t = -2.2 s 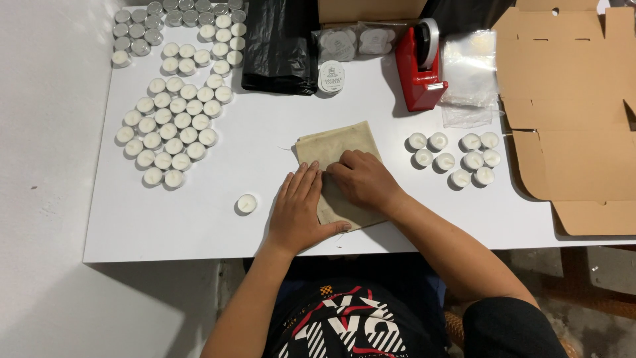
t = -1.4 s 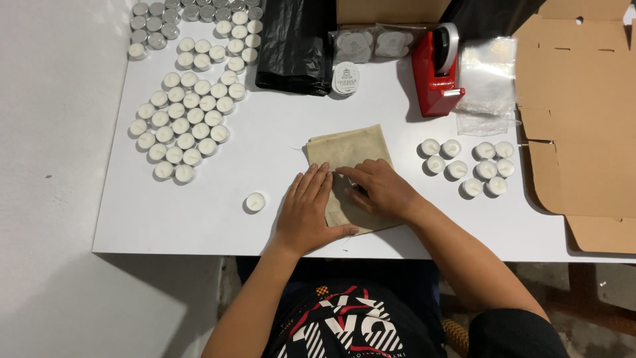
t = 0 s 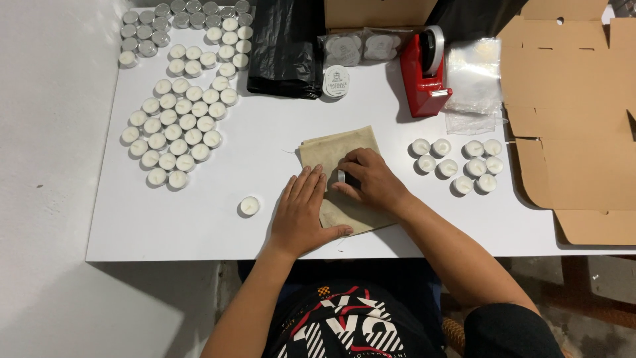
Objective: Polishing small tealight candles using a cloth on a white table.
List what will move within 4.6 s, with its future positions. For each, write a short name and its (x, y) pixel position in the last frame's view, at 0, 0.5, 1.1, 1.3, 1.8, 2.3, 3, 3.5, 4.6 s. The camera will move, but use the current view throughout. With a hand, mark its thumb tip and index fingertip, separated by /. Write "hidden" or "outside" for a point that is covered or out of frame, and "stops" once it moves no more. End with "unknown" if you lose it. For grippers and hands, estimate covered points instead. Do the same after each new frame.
white tealight candle: (341, 176) (337, 179) (340, 178) (342, 177) (342, 178) (344, 187) (348, 193) (431, 198) (433, 188)
left hand: (357, 231)/(325, 176) (357, 233)/(324, 177) (356, 232)/(325, 177) (357, 233)/(324, 178) (357, 233)/(324, 178) (357, 233)/(324, 178) (357, 234)/(325, 178) (356, 234)/(325, 179) (266, 213)/(257, 189)
right hand: (335, 184)/(339, 168) (336, 189)/(336, 172) (339, 190)/(337, 168) (339, 189)/(337, 168) (338, 188)/(337, 170) (338, 199)/(339, 181) (340, 206)/(341, 187) (425, 204)/(430, 195) (374, 216)/(376, 200)

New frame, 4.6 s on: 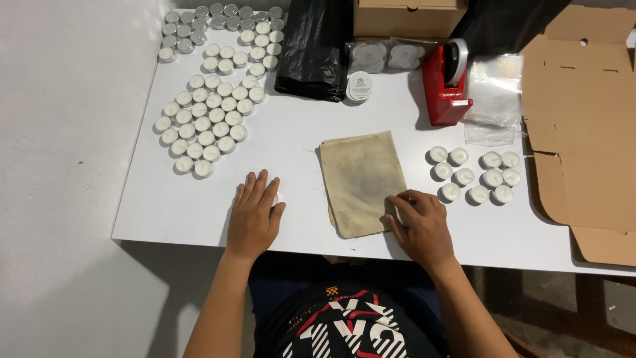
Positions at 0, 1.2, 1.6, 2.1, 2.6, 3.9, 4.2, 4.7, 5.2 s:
white tealight candle: hidden (344, 190) (347, 196) (355, 190) (367, 172) (356, 171) (370, 164) stops
left hand: (283, 203)/(276, 180) (344, 210)/(328, 171) (345, 210)/(330, 170) (352, 215)/(329, 170) stops
right hand: (388, 215)/(390, 200) (351, 209)/(351, 175) (348, 204)/(345, 187) (353, 199)/(350, 179) (365, 179)/(361, 162) (352, 175)/(349, 158) (367, 166)/(365, 151) (362, 171)/(361, 156) (364, 172)/(361, 157)

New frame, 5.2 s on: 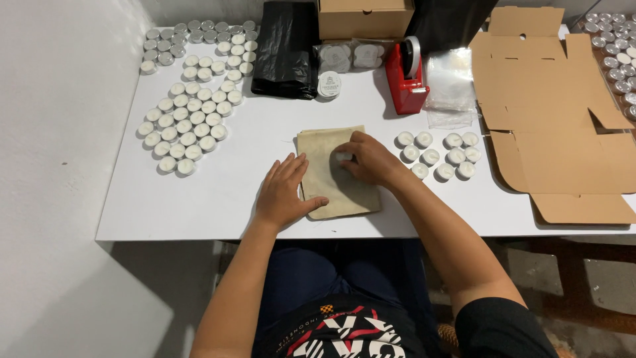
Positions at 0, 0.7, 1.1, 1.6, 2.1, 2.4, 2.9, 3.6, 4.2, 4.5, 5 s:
white tealight candle: (344, 157) (341, 152) (339, 158) (335, 153) (334, 146) (336, 145) (339, 149) (339, 150) (339, 148) (336, 157) (336, 154)
left hand: (332, 198)/(307, 163) (332, 200)/(307, 163) (332, 200)/(308, 162) (328, 189)/(305, 156) (306, 140)/(305, 134) stops
right hand: (342, 162)/(338, 149) (337, 159)/(336, 145) (337, 166)/(334, 151) (333, 159)/(337, 145) (335, 147)/(331, 140) (337, 156)/(334, 137) (341, 147)/(335, 141) (339, 146)/(334, 142) (338, 146)/(336, 141) (332, 162)/(334, 152) (334, 159)/(335, 144)

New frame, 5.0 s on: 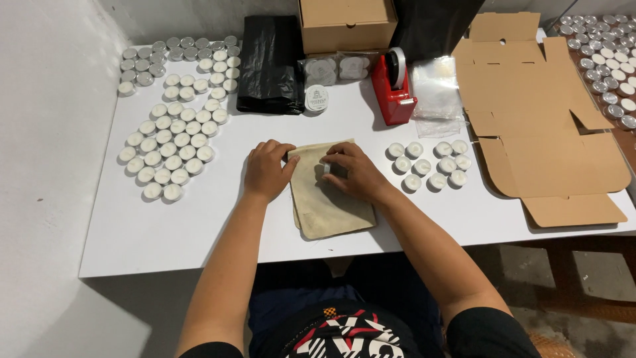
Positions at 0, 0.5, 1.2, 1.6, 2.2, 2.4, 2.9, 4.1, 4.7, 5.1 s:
right hand: (324, 174)/(325, 159) (326, 175)/(325, 159) (323, 179)/(327, 172) (325, 180)/(325, 164) (327, 172)/(323, 163) (323, 183)/(326, 172) (328, 180)/(325, 163) (322, 182)/(323, 167) (324, 184)/(326, 170) (325, 182)/(323, 165)

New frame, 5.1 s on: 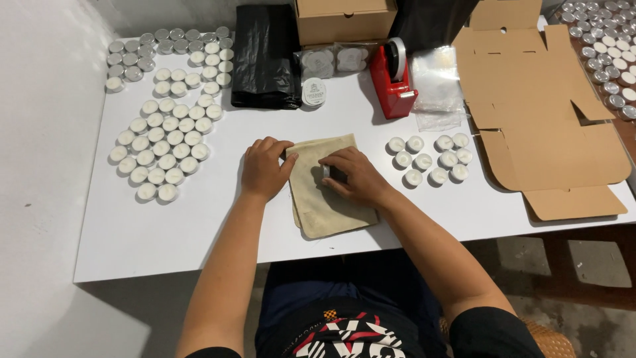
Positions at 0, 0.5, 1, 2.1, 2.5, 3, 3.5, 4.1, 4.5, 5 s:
white tealight candle: (326, 172) (326, 166) (329, 174) (349, 202) (433, 195) stops
right hand: (325, 180)/(322, 162) (325, 173)/(325, 160) (328, 170)/(325, 167) (344, 210)/(339, 192) (422, 200)/(438, 192) (369, 202)/(373, 182) (319, 228)/(322, 188) (316, 225)/(327, 180) (316, 234)/(321, 187) (316, 237)/(317, 190)

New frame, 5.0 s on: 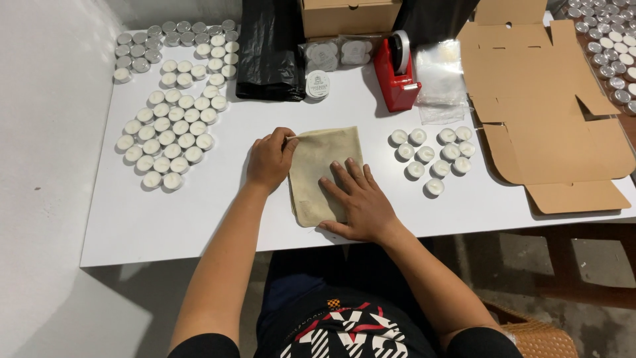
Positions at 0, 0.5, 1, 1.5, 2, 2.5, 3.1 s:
folded beige cloth: (327, 176) (324, 175) (321, 174) (288, 181) (262, 186) stops
left hand: (296, 137)/(292, 139) (299, 140)/(289, 121) (299, 145)/(294, 126) (266, 155)/(260, 137) (304, 185)/(284, 153) (298, 194)/(287, 159) (280, 161)/(262, 138)
right hand: (320, 226)/(321, 181) (329, 199)/(335, 168) (320, 215)/(328, 176) (317, 224)/(319, 181) stops

